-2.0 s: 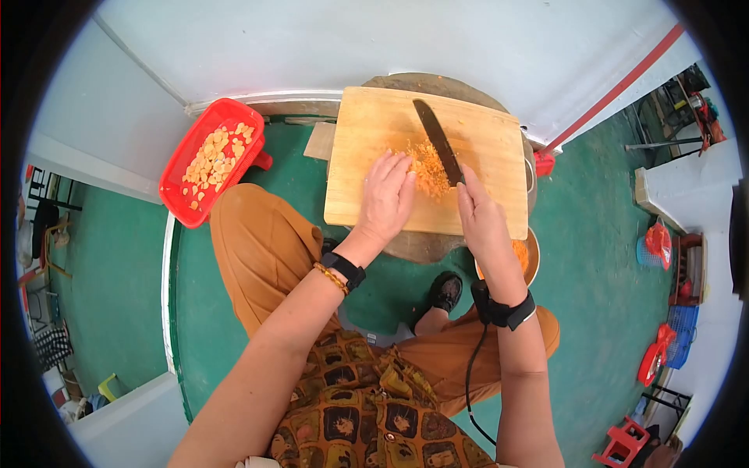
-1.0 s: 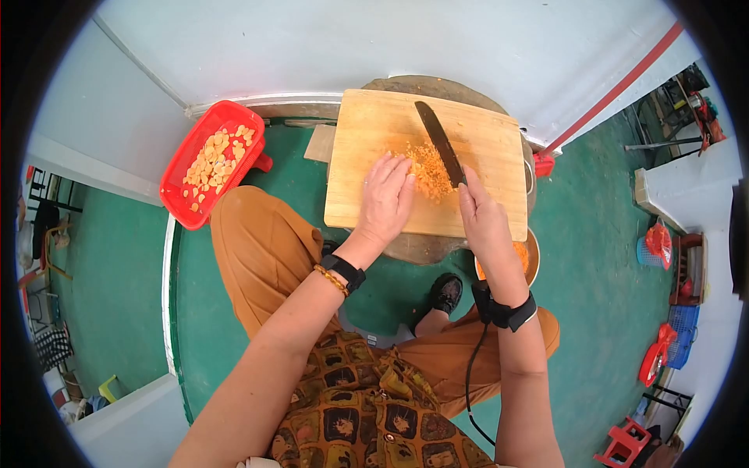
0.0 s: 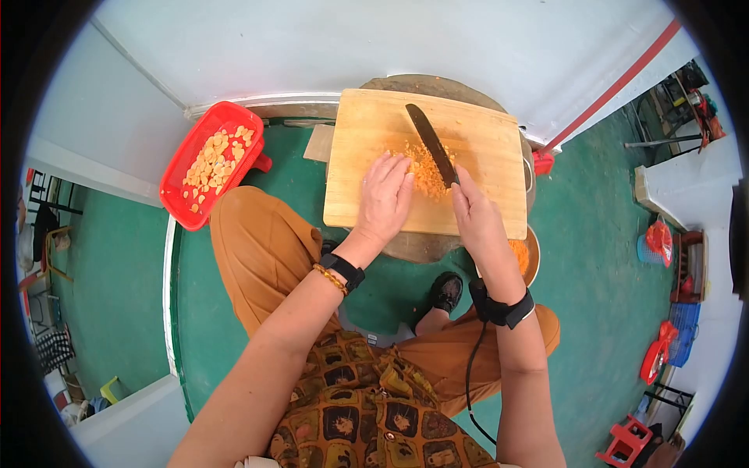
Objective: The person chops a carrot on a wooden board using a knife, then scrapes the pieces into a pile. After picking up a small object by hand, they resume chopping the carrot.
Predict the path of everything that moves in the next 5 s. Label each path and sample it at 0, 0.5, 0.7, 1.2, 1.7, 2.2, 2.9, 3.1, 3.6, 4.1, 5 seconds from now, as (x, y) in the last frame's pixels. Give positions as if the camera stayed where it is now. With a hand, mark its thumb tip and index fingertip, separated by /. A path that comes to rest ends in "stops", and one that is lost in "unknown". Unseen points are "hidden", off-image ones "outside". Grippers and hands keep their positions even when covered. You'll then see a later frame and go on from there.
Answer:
black-bladed kitchen knife: (434, 147) (431, 149) (430, 150) (432, 143) (438, 144) (444, 146) (453, 147) (457, 140) (460, 145) (473, 145) (450, 150)
right hand: (454, 188)/(458, 167) (452, 190)/(456, 169) (453, 190)/(456, 169) (452, 189)/(456, 167) (457, 190)/(461, 170) (463, 188)/(467, 167) (471, 186)/(475, 167) (474, 184)/(478, 165) (479, 185)/(482, 168) (481, 192)/(479, 184) (467, 197)/(471, 178)

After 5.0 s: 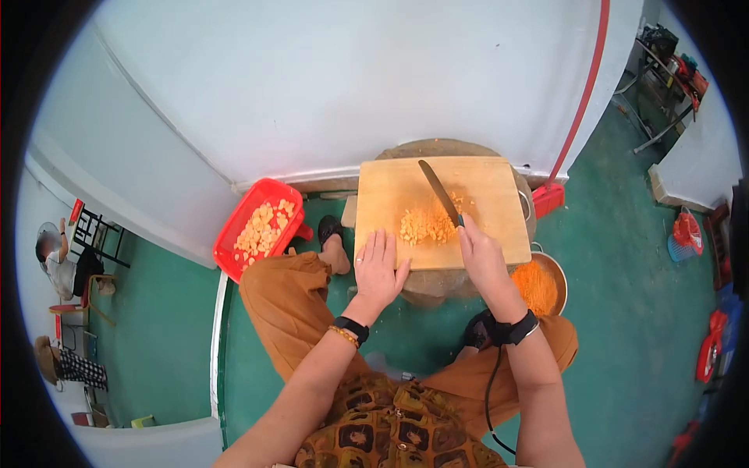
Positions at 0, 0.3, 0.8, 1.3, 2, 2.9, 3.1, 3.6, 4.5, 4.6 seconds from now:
black-bladed kitchen knife: (442, 195) (434, 198) (432, 202) (428, 205) (434, 202) (438, 200) (431, 205) stops
left hand: (406, 261)/(389, 234) (405, 260)/(390, 236) (405, 259)/(391, 234) (405, 260)/(391, 235) (404, 260)/(390, 233) (404, 258)/(391, 234) (398, 245)/(391, 229) (392, 221)/(382, 204) stops
right hand: (462, 231)/(465, 215) (457, 235)/(459, 219) (454, 239)/(457, 223) (451, 241)/(454, 223) (456, 239)/(459, 221) (460, 236)/(462, 219) (457, 238)/(458, 221) stops

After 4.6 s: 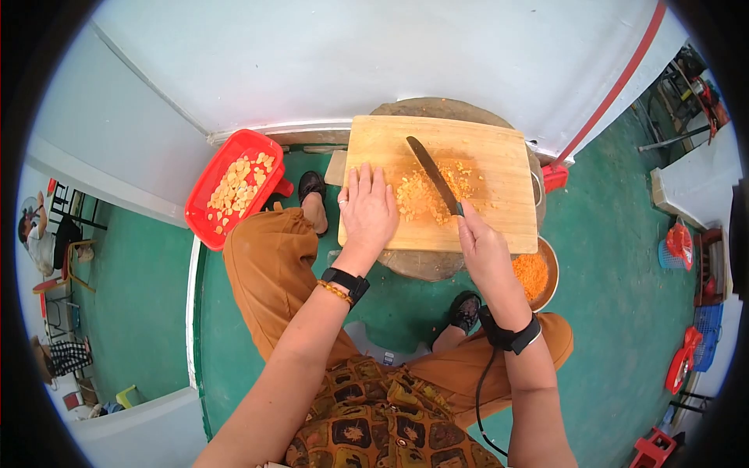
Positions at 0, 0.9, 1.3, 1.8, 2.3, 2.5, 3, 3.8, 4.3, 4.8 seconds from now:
black-bladed kitchen knife: (434, 178) (433, 178) (437, 171) (434, 177) (449, 161) (447, 167) (454, 166) (453, 164) (466, 161) (463, 172)
right hand: (461, 222)/(464, 200) (459, 222)/(462, 201) (461, 221)/(465, 200) (460, 221)/(464, 200) (472, 211)/(476, 190) (471, 210)/(475, 190) (476, 210)/(479, 194) (475, 210)/(479, 192) (489, 208)/(492, 192) (483, 215)/(488, 196)

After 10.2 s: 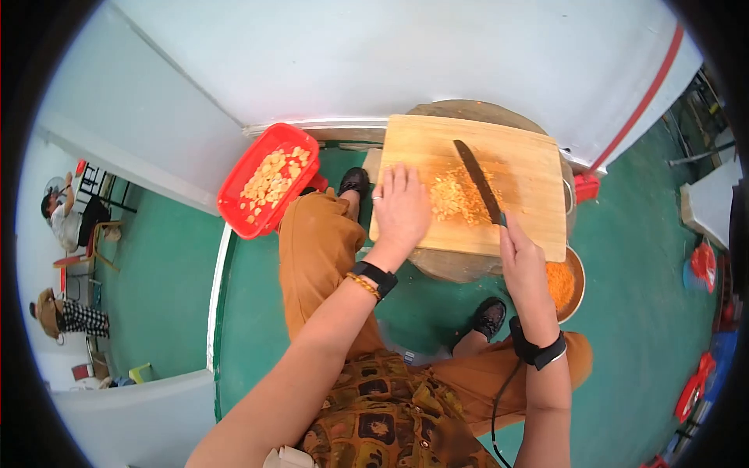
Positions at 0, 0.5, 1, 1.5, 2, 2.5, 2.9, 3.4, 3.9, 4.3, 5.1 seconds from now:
left hand: (422, 188)/(411, 168) (422, 189)/(411, 168) (421, 188)/(411, 168) (405, 184)/(401, 166) (347, 232)/(354, 232) (359, 233)/(363, 236) (357, 225)/(365, 229) (354, 219)/(363, 219) (334, 186)/(336, 182) (400, 180)/(399, 163) (411, 192)/(417, 176)
right hand: (504, 231)/(508, 211) (510, 221)/(514, 203) (506, 219)/(508, 203) (506, 219)/(509, 200) (512, 225)/(515, 207) (516, 226)/(520, 208) (513, 227)/(515, 210) (506, 220)/(509, 203) (512, 218)/(516, 201) (500, 226)/(504, 207) (490, 224)/(495, 203)

